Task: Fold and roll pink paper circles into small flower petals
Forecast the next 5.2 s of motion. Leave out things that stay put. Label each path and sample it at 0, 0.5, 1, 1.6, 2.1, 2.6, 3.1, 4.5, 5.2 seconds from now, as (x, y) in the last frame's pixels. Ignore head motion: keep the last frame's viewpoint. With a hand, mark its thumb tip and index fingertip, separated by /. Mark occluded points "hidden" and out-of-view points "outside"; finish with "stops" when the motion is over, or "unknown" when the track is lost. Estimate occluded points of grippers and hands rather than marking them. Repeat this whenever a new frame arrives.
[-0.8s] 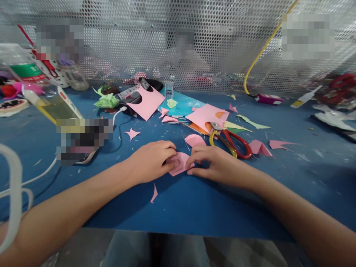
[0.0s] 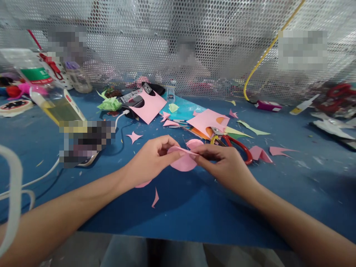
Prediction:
pink paper circle: (183, 158) (183, 160) (185, 160) (191, 152) (188, 154) (182, 152) (188, 155) stops
left hand: (185, 152)/(181, 154) (182, 145)/(175, 148) (186, 155)/(186, 147) (186, 147)/(182, 142) (181, 150)/(184, 146) (184, 149)/(178, 136) (182, 157)/(197, 146) (185, 150)/(183, 143) (183, 148)/(186, 144)
right hand: (194, 156)/(189, 157) (196, 161)/(190, 158) (196, 157)/(195, 158) (200, 153)/(200, 152) (197, 166)/(191, 164) (197, 165)/(193, 163) (196, 164)/(189, 163) (199, 156)/(201, 147) (198, 164)/(191, 164)

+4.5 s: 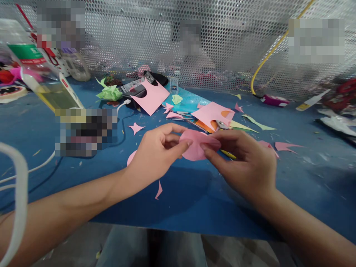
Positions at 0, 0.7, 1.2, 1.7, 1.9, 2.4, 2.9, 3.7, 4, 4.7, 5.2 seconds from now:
pink paper circle: (197, 145) (195, 144) (196, 152) (191, 155) (192, 156) (194, 157) (194, 160) (190, 156) (194, 161) (199, 152) (199, 153)
left hand: (191, 141)/(189, 134) (190, 138)/(194, 133) (190, 149)/(206, 139) (194, 151)/(200, 145) (195, 150)/(200, 144) (196, 148)/(201, 147) (194, 154)/(197, 151) (192, 147)/(196, 148) (191, 150)/(197, 154) (199, 160)/(205, 148) (192, 151)/(202, 147)
right hand: (206, 147)/(209, 138) (204, 156)/(199, 155) (204, 152)/(199, 147) (199, 153)/(205, 143) (200, 152)/(205, 138) (201, 153)/(201, 139) (203, 153)/(200, 143) (198, 153)/(196, 148) (196, 158)/(193, 154) (205, 150)/(201, 150) (205, 151)/(201, 150)

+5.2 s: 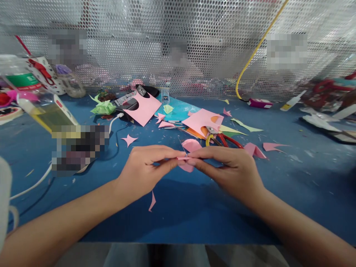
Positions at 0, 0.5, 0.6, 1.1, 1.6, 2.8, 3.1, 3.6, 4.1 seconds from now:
pink paper circle: (186, 162) (186, 164) (185, 163) (186, 165) (181, 175) (192, 147) (192, 148) (191, 149) (187, 154)
pink paper circle: (125, 172) (125, 172) (125, 172) (125, 172) (125, 172) (125, 172) (125, 172) (125, 172) (131, 180)
left hand: (179, 161)/(187, 157) (179, 161)/(185, 160) (179, 162)/(185, 160) (181, 162)/(182, 163) (181, 164)/(184, 149) (186, 145)/(187, 146) (187, 149)/(187, 151) (186, 150)/(186, 153) (136, 180)/(137, 165)
right hand: (192, 161)/(188, 160) (191, 161)/(186, 160) (189, 163)/(184, 161) (188, 162)/(179, 157) (184, 168)/(183, 170) (199, 144)/(198, 144) (198, 146)/(194, 146) (196, 150)/(193, 150) (178, 153)/(175, 153)

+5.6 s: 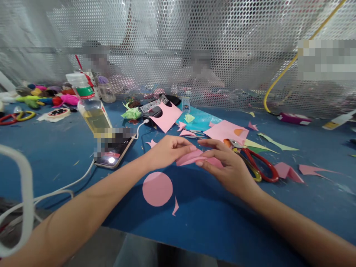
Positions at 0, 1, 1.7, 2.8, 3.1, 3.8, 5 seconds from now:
pink paper circle: (189, 157) (200, 156) (198, 160) (207, 156) (238, 127) (200, 145) (190, 166)
left hand: (200, 149)/(199, 153) (206, 156)/(199, 166) (204, 170)/(193, 172) (201, 166)/(202, 150) (201, 154)/(199, 145) (202, 145)/(197, 150) (189, 162)/(193, 157)
right hand: (197, 161)/(198, 161) (207, 149)/(210, 155) (203, 158)/(206, 161) (200, 164)/(201, 160) (232, 130)/(234, 137) (205, 156)/(206, 147) (202, 174)/(200, 177)

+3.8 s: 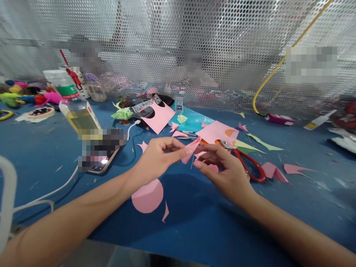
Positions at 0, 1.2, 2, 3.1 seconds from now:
pink paper circle: (191, 149) (182, 169) stops
left hand: (192, 149)/(188, 155) (181, 165)/(184, 160) (181, 180)/(178, 174) (183, 171)/(178, 176)
right hand: (195, 161)/(196, 151) (193, 177)/(191, 180) (188, 170)/(196, 175) (189, 169)/(195, 173)

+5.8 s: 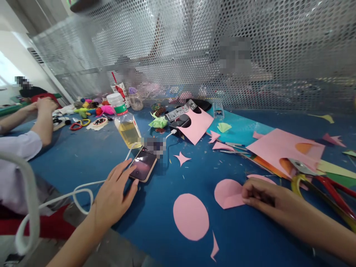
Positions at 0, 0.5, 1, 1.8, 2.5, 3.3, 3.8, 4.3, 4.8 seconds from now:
pink paper circle: (230, 194) (229, 194) (229, 193) (230, 191) (233, 187) (240, 198) (246, 199) (249, 205) (250, 203)
left hand: (136, 181)/(140, 167) (139, 184)/(139, 171) (161, 196)/(163, 184) (235, 207)/(227, 189) (238, 188)/(232, 180) (247, 194)/(243, 193) (257, 211)/(253, 214) (256, 211)/(253, 216) (244, 212)/(250, 192)
right hand: (244, 195)/(249, 203) (241, 196)/(248, 204) (244, 195)/(247, 202) (241, 200)/(234, 197) (256, 196)/(245, 196) (252, 213)/(253, 207) (256, 198)/(260, 192) (255, 201)/(257, 201) (249, 214)/(250, 191)

